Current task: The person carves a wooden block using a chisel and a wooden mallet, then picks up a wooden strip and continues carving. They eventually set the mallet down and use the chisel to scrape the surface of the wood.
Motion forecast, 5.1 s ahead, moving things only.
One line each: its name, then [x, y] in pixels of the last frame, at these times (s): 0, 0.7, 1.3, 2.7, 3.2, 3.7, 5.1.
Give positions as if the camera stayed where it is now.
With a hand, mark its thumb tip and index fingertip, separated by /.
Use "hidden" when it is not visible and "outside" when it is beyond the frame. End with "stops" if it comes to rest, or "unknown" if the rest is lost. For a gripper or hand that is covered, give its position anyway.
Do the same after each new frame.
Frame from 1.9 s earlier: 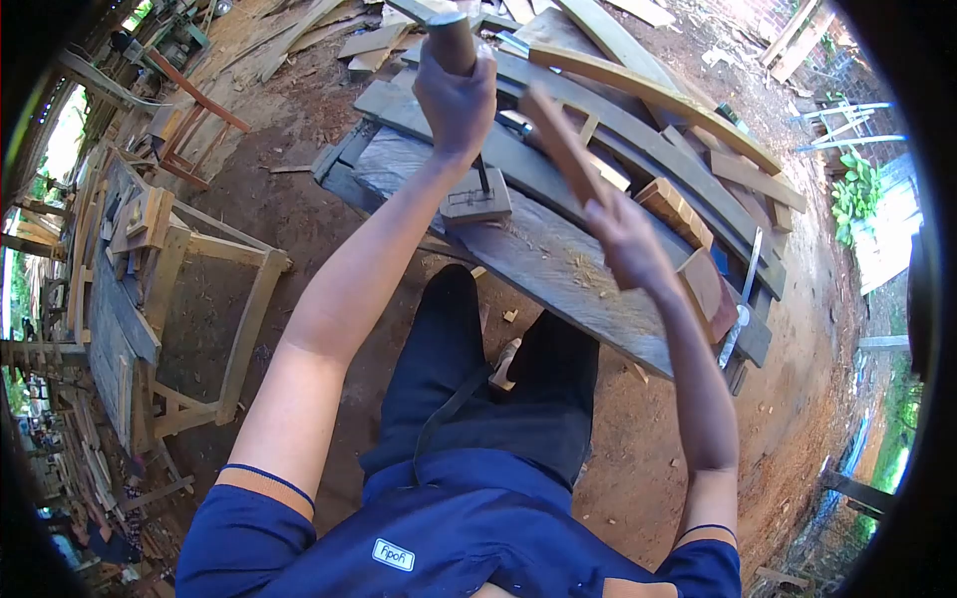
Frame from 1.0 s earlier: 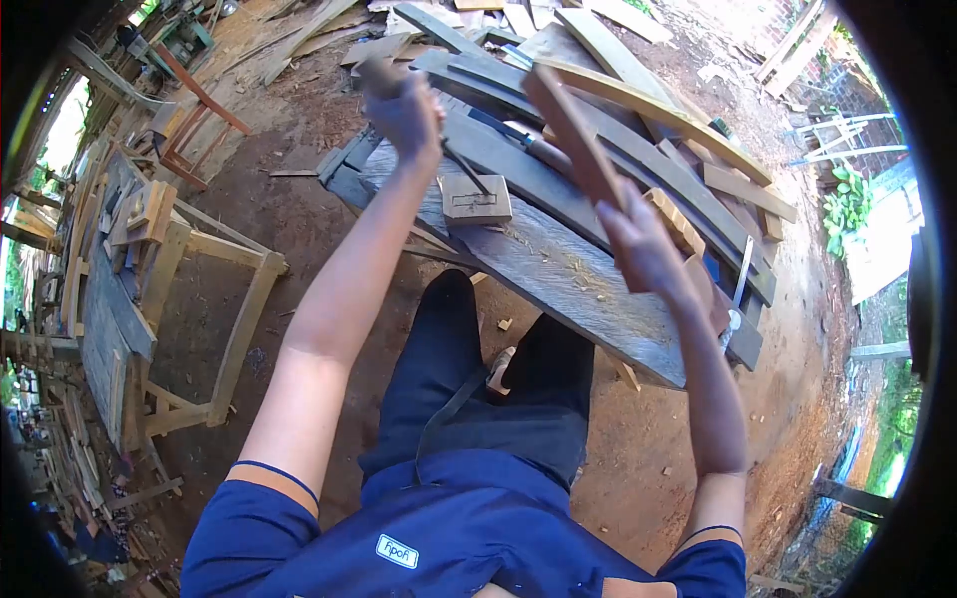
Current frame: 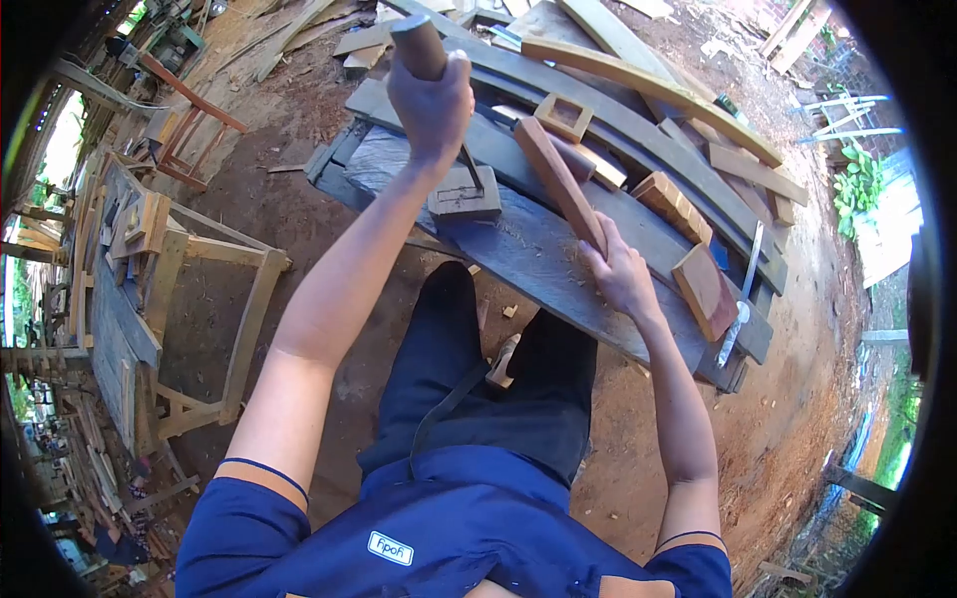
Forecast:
wooden-handled chisel: [423, 57] [491, 66] [410, 60] [455, 74] [483, 75] [601, 168] [475, 56]
long wooden mallet stick: [565, 191] [620, 16] [592, 108] [561, 191] [561, 190] [625, 203] [655, 237]
left hand: [462, 55]/[446, 63] [516, 76]/[491, 61] [455, 67]/[440, 68] [504, 65]/[495, 95] [525, 72]/[514, 105] [614, 180]/[607, 148] [523, 74]/[512, 79]
right hand: [584, 247]/[596, 215] [608, 57]/outside [603, 172]/[607, 136] [583, 250]/[591, 214] [582, 249]/[591, 216] [620, 243]/[626, 213] [634, 302]/[642, 282]

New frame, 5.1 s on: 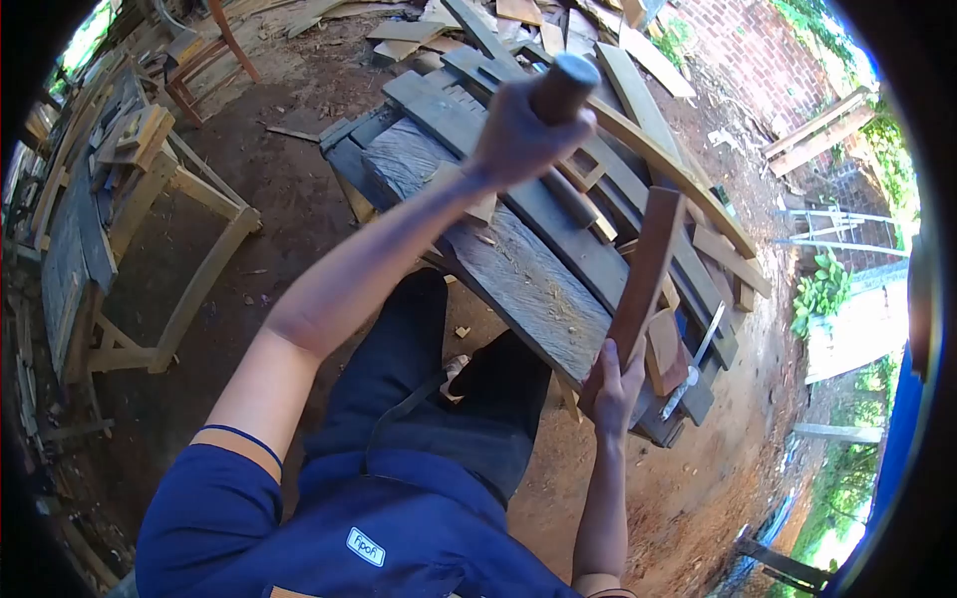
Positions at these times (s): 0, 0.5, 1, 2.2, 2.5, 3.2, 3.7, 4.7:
wooden-handled chisel: [558, 94] [452, 176] [489, 215] [534, 119] [549, 115] [592, 121] [599, 125] [506, 149]
long wooden mallet stick: [640, 292] [656, 280] [674, 290] [675, 302] [675, 297] [713, 307] [759, 197] [691, 307]
small wooden block with mortise outline: [473, 200] [471, 192] [523, 245] [543, 246] stops
left hand: [592, 125]/[579, 125] [437, 211]/[457, 164] [492, 252]/[514, 211] [587, 116]/[560, 128] [593, 116]/[568, 126] [625, 137]/[591, 121] [630, 147]/[597, 128] [529, 184]/[524, 139]
right hand: [610, 343]/[618, 328] [601, 326]/[624, 306] [601, 327]/[623, 309] [596, 326]/[620, 307] [595, 326]/[620, 307] [622, 306]/[630, 289] [713, 197]/[716, 152] [610, 325]/[643, 305]

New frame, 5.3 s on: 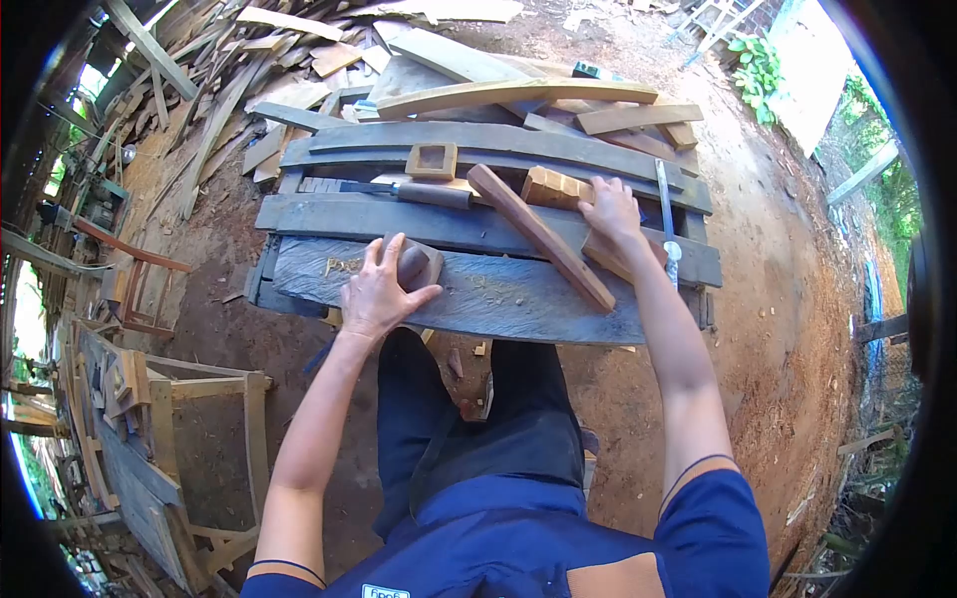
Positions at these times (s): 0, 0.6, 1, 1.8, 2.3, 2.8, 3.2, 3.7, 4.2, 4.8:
wooden-handled chisel: [410, 268] [334, 251] [333, 255] [307, 243] [284, 211] [310, 208] [315, 195] [304, 205] [283, 220] [331, 194]
small wooden block with mortise outline: [428, 265] [352, 254] [348, 254] [312, 266] stops
larger ridged wooden block with two holes: [559, 190] [576, 222] [476, 280] [458, 275] [422, 274] stops
left hand: [434, 289]/[396, 236] [353, 273]/[322, 223] [354, 271]/[320, 228] [337, 252]/[304, 224] [294, 178]/[303, 190] [324, 182]/[339, 193] [344, 173]/[345, 181] [316, 179]/[289, 181] [291, 185]/[293, 198] [352, 171]/[343, 181]
right hand: [581, 201]/[594, 183] [604, 237]/[615, 221] [496, 300]/[516, 263] [512, 294]/[497, 244] [509, 273]/[512, 223] [549, 275]/[560, 231] [557, 271]/[562, 230] [561, 269]/[564, 230] [562, 269]/[559, 228] [559, 273]/[553, 226]

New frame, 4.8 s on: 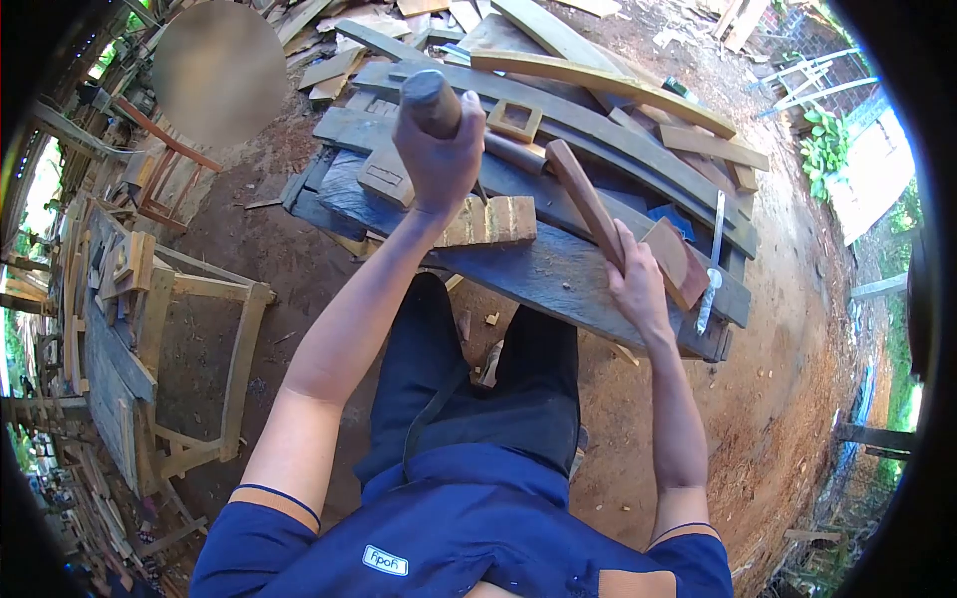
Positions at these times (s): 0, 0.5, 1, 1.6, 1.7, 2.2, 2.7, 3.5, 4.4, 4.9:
wooden-handled chisel: [435, 111] [448, 111] [409, 126] [421, 135] [412, 125] [379, 128] [471, 187] [374, 133] [426, 125] [438, 124]
long wooden mallet stick: [592, 212] [491, 64] [435, 98] [383, 98] [397, 80] [541, 211] [545, 216] [544, 216] [552, 57] [431, 77]
left hand: [464, 96]/[452, 102] [484, 103]/[466, 89] [442, 96]/[425, 95] [443, 109]/[419, 92] [448, 102]/[424, 91] [413, 102]/[395, 112] [497, 148]/[482, 156] [398, 95]/[386, 109] [459, 110]/[441, 110] [472, 108]/[446, 89]
right hand: [613, 263]/[620, 217] [582, 155]/[565, 63] [514, 166]/[494, 93] [470, 151]/[453, 89] [479, 134]/[459, 68] [553, 268]/[566, 223] [551, 277]/[570, 232] [550, 277]/[571, 232] [573, 168]/[614, 37] [564, 188]/[531, 62]

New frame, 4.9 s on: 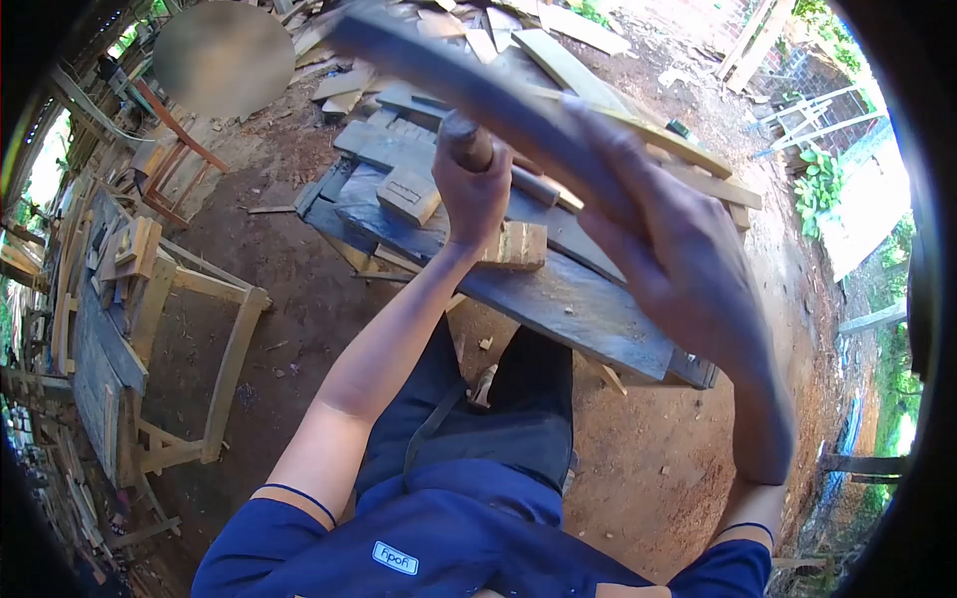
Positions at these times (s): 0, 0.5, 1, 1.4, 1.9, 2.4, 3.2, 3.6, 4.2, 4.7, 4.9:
wooden-handled chisel: [471, 148] [462, 145] [403, 200] [431, 156] [452, 137] [516, 146] [437, 140] [405, 201] [438, 168] [475, 157] [505, 157]
long wooden mallet stick: [501, 108] [526, 134] [556, 234] [562, 233] [563, 234] [685, 111] [581, 159] [565, 240] [565, 240] [566, 232] [669, 141]
left hand: [503, 137]/[481, 117] [504, 142]/[480, 129] [379, 157]/[381, 174] [459, 119]/[441, 137] [493, 120]/[472, 135] [548, 143]/[522, 129] [477, 129]/[460, 135] [385, 156]/[381, 174] [449, 121]/[434, 138] [519, 143]/[496, 149] [539, 149]/[519, 151]
right hand: [598, 213]/[583, 108] [586, 230]/[585, 146] [559, 286]/[576, 250] [559, 281]/[578, 251] [558, 282]/[577, 252] [647, 154]/[662, 107] [587, 232]/[593, 160] [561, 286]/[576, 253] [560, 285]/[578, 254] [573, 260]/[579, 240] [682, 167]/[666, 111]

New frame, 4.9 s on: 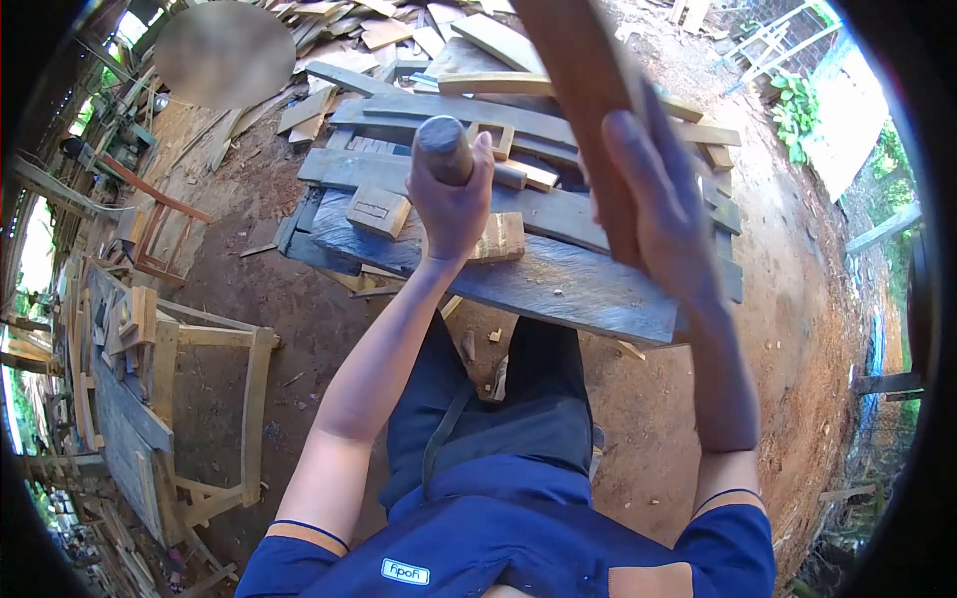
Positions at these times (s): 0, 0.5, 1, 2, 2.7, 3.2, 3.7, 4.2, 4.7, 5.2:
wooden-handled chisel: [447, 155] [470, 170] [400, 156] [380, 169] [474, 149] [504, 163] [361, 215] [359, 208] [387, 188] [424, 166]
long wooden mallet stick: [595, 97] [465, 133] [531, 141] [562, 211] [644, 91] [518, 114] [519, 216] [523, 209] [524, 209] [576, 119]
left hand: [480, 139]/[459, 147] [508, 143]/[482, 131] [439, 135]/[422, 151] [404, 133]/[390, 146] [509, 137]/[485, 130] [538, 151]/[516, 136] [348, 175]/[342, 192] [357, 159]/[348, 171] [414, 148]/[406, 165] [461, 143]/[443, 158]
right hand: [611, 122]/[588, 65] [553, 188]/[542, 104] [560, 227]/[558, 160] [563, 243]/[563, 225] [642, 112]/[624, 74] [594, 203]/[584, 126] [548, 270]/[555, 228] [543, 264]/[555, 228] [543, 265]/[558, 228] [594, 155]/[573, 104]

